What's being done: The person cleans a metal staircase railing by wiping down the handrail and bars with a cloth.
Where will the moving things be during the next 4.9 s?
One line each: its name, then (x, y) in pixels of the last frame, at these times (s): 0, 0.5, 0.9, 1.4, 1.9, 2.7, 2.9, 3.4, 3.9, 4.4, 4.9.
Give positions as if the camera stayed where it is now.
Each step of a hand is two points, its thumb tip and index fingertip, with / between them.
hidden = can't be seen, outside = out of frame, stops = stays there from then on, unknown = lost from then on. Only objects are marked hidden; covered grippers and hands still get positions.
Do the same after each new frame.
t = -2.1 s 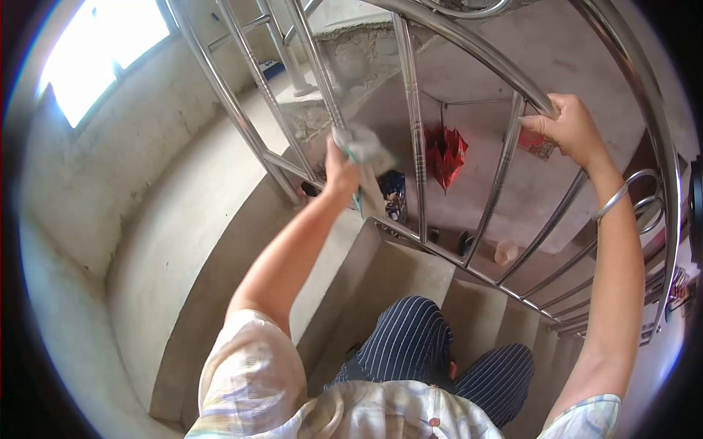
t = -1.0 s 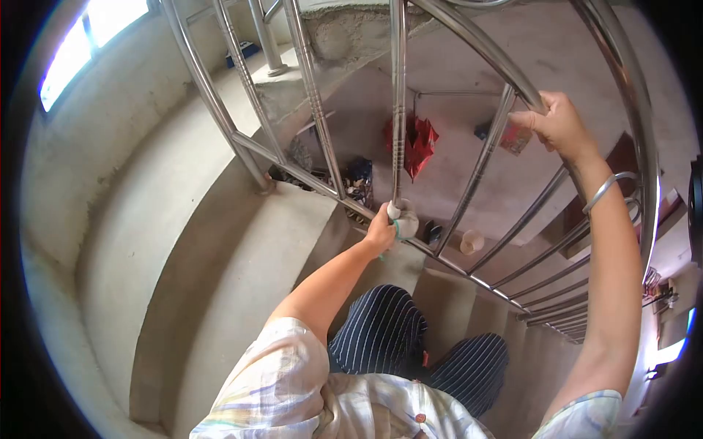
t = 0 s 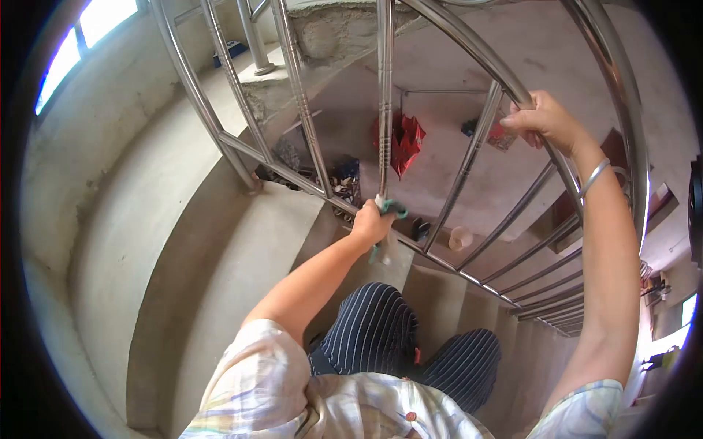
teal and white patterned cleaning cloth: (388, 214) (492, 134) (434, 238) (488, 151) (394, 116) (294, 115) (203, 2) (235, 61) (226, 138) (265, 169) (219, 146)
left hand: (392, 216)/(382, 207) (494, 149)/(488, 129) (440, 243)/(435, 231) (489, 155)/(490, 134) (396, 111)/(391, 93) (285, 100)/(278, 93) outside (243, 59)/(226, 54) (213, 123)/(206, 114) (255, 157)/(255, 143) (221, 132)/(233, 140)
right hand: (508, 122)/(523, 124) (518, 127)/(523, 122) (516, 127)/(524, 122) (526, 126)/(522, 122) (525, 127)/(524, 122) (526, 126)/(526, 122) (527, 129)/(526, 123) (524, 126)/(525, 121) stops

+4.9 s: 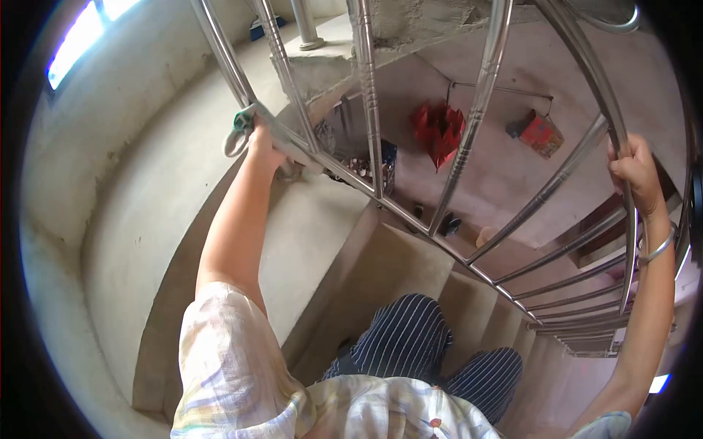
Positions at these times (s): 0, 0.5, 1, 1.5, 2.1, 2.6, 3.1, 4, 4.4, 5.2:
teal and white patterned cleaning cloth: (255, 126) (307, 158) (294, 143) (312, 153) (383, 207) (396, 204) (424, 234) (396, 224) (433, 177) (483, 17)
left hand: (259, 110)/(271, 120) (310, 141)/(335, 147) (279, 132)/(309, 131) (328, 148)/(329, 146) (409, 210)/(411, 201) (395, 202)/(396, 198) (426, 229)/(429, 227) (410, 228)/(409, 217) (452, 192)/(457, 176) (536, 38)/(509, 11)

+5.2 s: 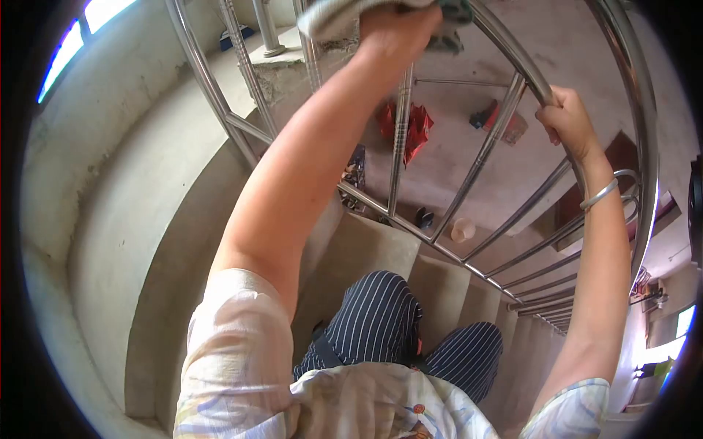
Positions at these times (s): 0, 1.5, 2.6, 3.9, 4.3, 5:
teal and white patterned cleaning cloth: (395, 11) (312, 142) (310, 139) (271, 133) (399, 180) (418, 225)
left hand: (439, 18)/(420, 2) (343, 145)/(343, 147) (337, 138)/(322, 130) (286, 136)/(280, 131) (436, 191)/(434, 172) (440, 245)/(436, 240)

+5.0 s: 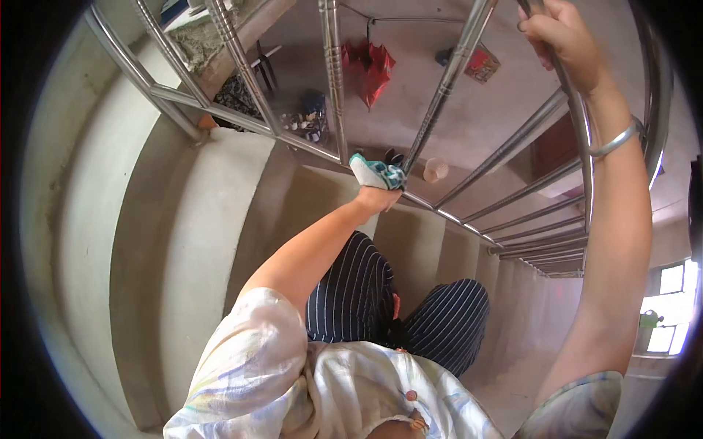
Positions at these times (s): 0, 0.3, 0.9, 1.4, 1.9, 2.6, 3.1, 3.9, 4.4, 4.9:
teal and white patterned cleaning cloth: (378, 172) (444, 60) (393, 204) (366, 196) (381, 193) (444, 160) (461, 185) (460, 177) (460, 224) (435, 286)
left hand: (405, 194)/(400, 188) (471, 96)/(461, 63) (372, 197)/(382, 171) (348, 202)/(351, 186) (389, 186)/(394, 182) (464, 162)/(462, 163) (471, 194)/(474, 175) (482, 184)/(484, 174) (440, 235)/(453, 230) (413, 275)/(417, 261)

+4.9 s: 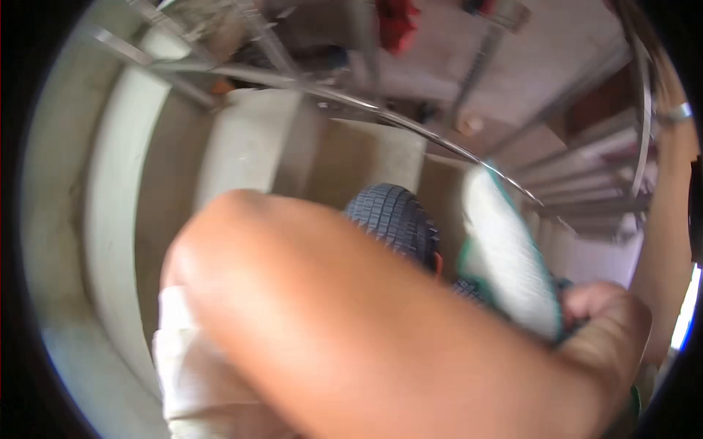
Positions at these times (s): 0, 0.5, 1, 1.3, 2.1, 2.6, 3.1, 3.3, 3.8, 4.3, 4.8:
teal and white patterned cleaning cloth: (507, 258) outside (442, 107) (447, 96) (437, 123) hidden (355, 71) (356, 84) outside (357, 94) outside
left hand: (482, 244)/(486, 225) outside (479, 117)/(476, 107) (463, 117)/(471, 108) (464, 126)/(457, 127) unknown

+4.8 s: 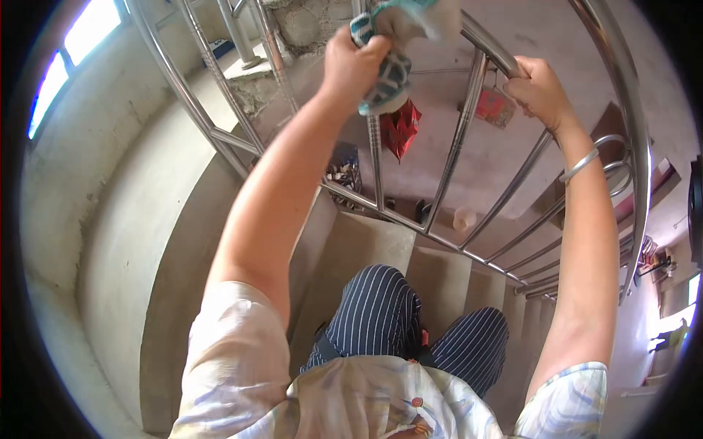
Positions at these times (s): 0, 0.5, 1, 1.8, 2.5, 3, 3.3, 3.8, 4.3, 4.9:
teal and white patterned cleaning cloth: (398, 46) (387, 212) (247, 8) (286, 48) (314, 145) (214, 18) (219, 9) (240, 94) (215, 28) (298, 169)
left hand: (383, 49)/(373, 42) (380, 198)/(376, 173) outside (280, 68)/(271, 44) (316, 142)/(306, 131) (211, 17)/(196, 15) (201, 4)/(189, 7) (240, 95)/(226, 89) (211, 27)/(195, 27) (300, 182)/(289, 159)

